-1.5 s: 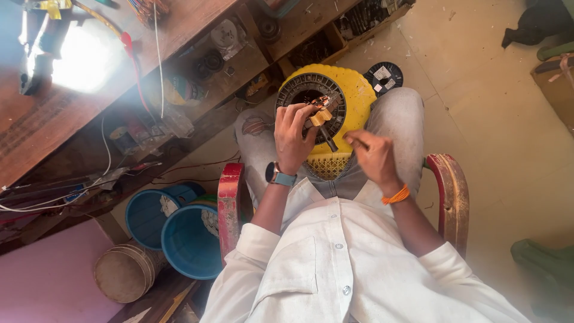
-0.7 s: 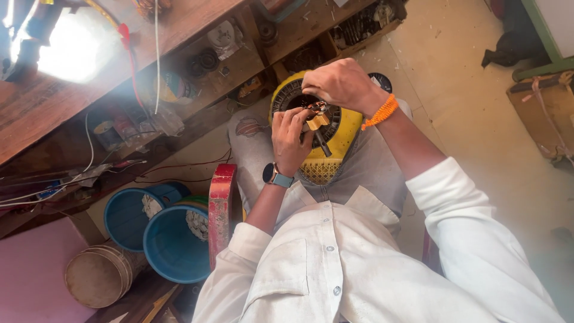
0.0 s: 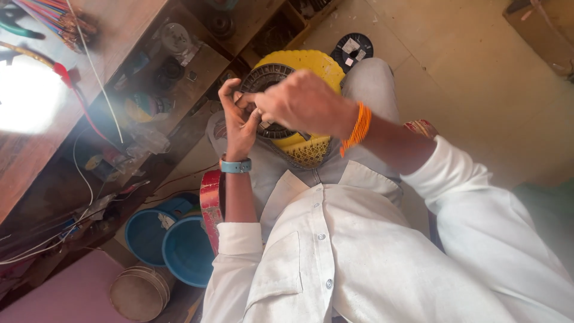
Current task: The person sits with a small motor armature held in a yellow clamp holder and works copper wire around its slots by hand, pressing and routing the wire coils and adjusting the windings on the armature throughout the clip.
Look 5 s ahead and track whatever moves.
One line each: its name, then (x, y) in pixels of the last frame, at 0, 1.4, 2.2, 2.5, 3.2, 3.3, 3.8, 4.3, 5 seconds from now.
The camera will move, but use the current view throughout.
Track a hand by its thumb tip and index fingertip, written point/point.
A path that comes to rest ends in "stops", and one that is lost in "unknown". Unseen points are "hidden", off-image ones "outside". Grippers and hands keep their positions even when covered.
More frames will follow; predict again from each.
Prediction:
small motor armature with shaft and yellow clamp: (266, 120) (284, 106) (269, 108) (264, 114) (262, 119) (264, 117) (279, 108) (283, 109) (293, 103)
thin copper winding wire: (257, 103) (283, 93) (250, 76) (247, 89) (273, 117) (276, 120) (292, 137) (306, 105) (270, 86)
left hand: (262, 106)/(237, 78) (278, 114)/(270, 99) (275, 114)/(264, 102) (271, 120)/(261, 106) (255, 110)/(225, 81) (255, 113)/(226, 82) (272, 118)/(261, 86) (280, 117)/(271, 103) (288, 114)/(275, 100)
right hand: (264, 121)/(264, 105) (287, 91)/(291, 87) (249, 73)/(253, 64) (240, 91)/(242, 82) (245, 107)/(261, 90) (263, 123)/(262, 105) (293, 140)/(300, 143) (315, 107)/(312, 102) (262, 80)/(262, 73)

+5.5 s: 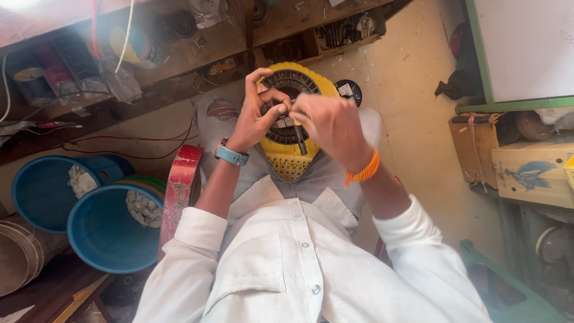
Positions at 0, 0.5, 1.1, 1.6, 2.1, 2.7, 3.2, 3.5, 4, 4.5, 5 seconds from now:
small motor armature with shaft and yellow clamp: (291, 120) (303, 116) (301, 118) (303, 120) (297, 118) (302, 120) (300, 120) (296, 114) (293, 117) stops
thin copper winding wire: (291, 111) (299, 140) (315, 114) (295, 96) (289, 105) (298, 134) (312, 149) (335, 135) (351, 138) (320, 139) (289, 148)
left hand: (286, 106)/(271, 70) (295, 118)/(292, 93) (289, 128)/(295, 108) (291, 127)/(300, 110) (296, 109)/(292, 85) (292, 118)/(291, 101) (290, 128)/(297, 111) (292, 120)/(298, 105) (289, 120)/(291, 109) (282, 121)/(289, 109) (293, 133)/(292, 109)
right hand: (289, 115)/(301, 112) (300, 148)/(301, 148) (320, 115)/(323, 113) (295, 86)/(296, 82) (292, 103)/(294, 101) (303, 139)/(307, 136) (317, 152)/(318, 149) (338, 138)/(340, 136) (359, 144)/(360, 140) (326, 145)/(326, 128) (293, 156)/(291, 152)

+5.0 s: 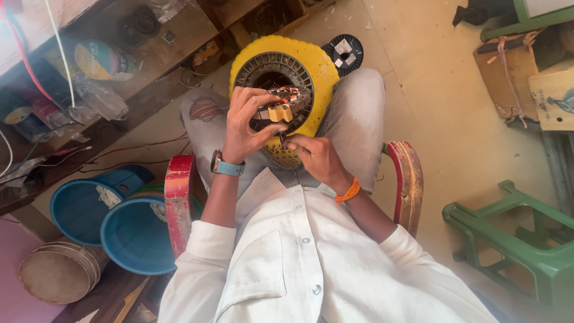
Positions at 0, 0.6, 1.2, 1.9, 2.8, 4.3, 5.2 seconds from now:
thin copper winding wire: (284, 138) (289, 103) (274, 81) (283, 127) (290, 105) (294, 135) (279, 66)
left hand: (281, 125)/(274, 101) (273, 116)/(272, 102) (266, 105)/(255, 88) (273, 98)/(262, 87) (275, 115)/(280, 99) (288, 126)/(281, 101) (278, 107)/(262, 86)
right hand: (290, 146)/(287, 141) (295, 103)/(296, 98) (273, 69)/(276, 66) (286, 129)/(292, 132) (294, 105)/(296, 101) (299, 140)/(297, 139) (278, 56)/(279, 52)

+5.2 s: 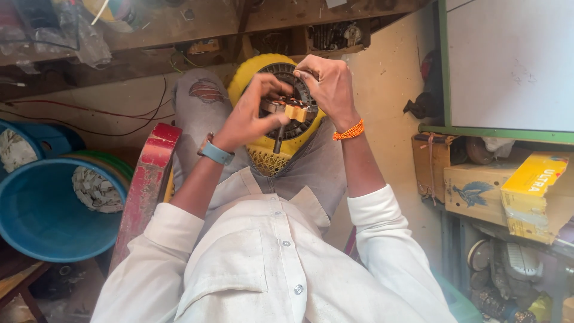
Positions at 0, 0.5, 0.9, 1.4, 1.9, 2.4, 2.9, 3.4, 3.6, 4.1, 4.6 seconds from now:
thin copper winding wire: (295, 79) (291, 108) (277, 141) (312, 118) (298, 76) (289, 99) (288, 138) (317, 127) (306, 110) (302, 85) (289, 69)
left hand: (282, 111)/(278, 87) (283, 98)/(280, 83) (285, 125)/(289, 98) (279, 121)/(290, 105) (279, 121)/(290, 104) (284, 96)/(278, 80) (290, 114)/(288, 97) (278, 118)/(288, 103) (279, 117)/(289, 102) (281, 117)/(290, 101) (281, 86)/(272, 71)
right hand: (297, 70)/(299, 68) (296, 112)/(302, 114) (276, 150)/(275, 149) (321, 122)/(321, 117) (300, 63)/(302, 61) (295, 100)/(300, 98) (288, 145)/(290, 144) (322, 132)/(323, 129) (314, 111)/(315, 109) (309, 79)/(309, 79) (293, 63)/(291, 61)

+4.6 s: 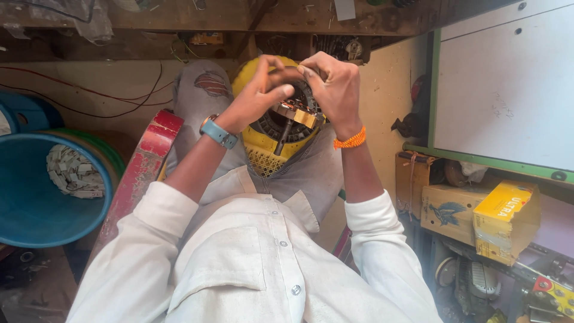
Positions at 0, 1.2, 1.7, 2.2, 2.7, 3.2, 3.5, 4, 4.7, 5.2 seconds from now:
thin copper winding wire: (300, 74) (315, 141) (314, 101) (301, 93) (292, 135) (294, 126) (295, 137) (312, 143) (307, 96) (313, 72)
left hand: (289, 89)/(281, 73) (289, 122)/(303, 100) (288, 123)/(295, 104) (300, 98)/(293, 77) (297, 109)/(292, 93) (297, 95)/(288, 91) (293, 98)/(286, 93) (283, 119)/(298, 107) (283, 120)/(297, 107) (295, 94)/(291, 66)
right hand: (304, 68)/(303, 66) (319, 146)/(320, 143) (318, 101)/(322, 97) (306, 89)/(307, 86) (293, 140)/(296, 137) (297, 129)/(301, 127) (296, 143)/(299, 142) (314, 143)/(316, 141) (314, 83)/(319, 84) (317, 63)/(320, 65)

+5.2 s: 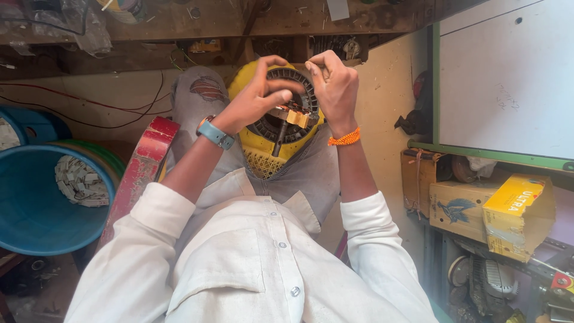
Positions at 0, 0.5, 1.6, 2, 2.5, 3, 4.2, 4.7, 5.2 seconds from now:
thin copper winding wire: (306, 71) (299, 79) (285, 156) (308, 112) (300, 85) (294, 94) (308, 117) (299, 91) (289, 85)
left hand: (289, 94)/(284, 66) (291, 105)/(300, 60) (287, 127)/(294, 105) (282, 122)/(292, 106) (287, 124)/(289, 100) (290, 101)/(298, 76) (278, 121)/(290, 108) (281, 128)/(289, 108) (290, 96)/(286, 50)
right hand: (309, 61)/(312, 63) (302, 74)/(307, 74) (288, 155)/(287, 153) (313, 112)/(315, 111) (304, 68)/(307, 68) (298, 93)/(300, 93) (313, 122)/(314, 118) (304, 78)/(304, 76) (293, 82)/(294, 80)

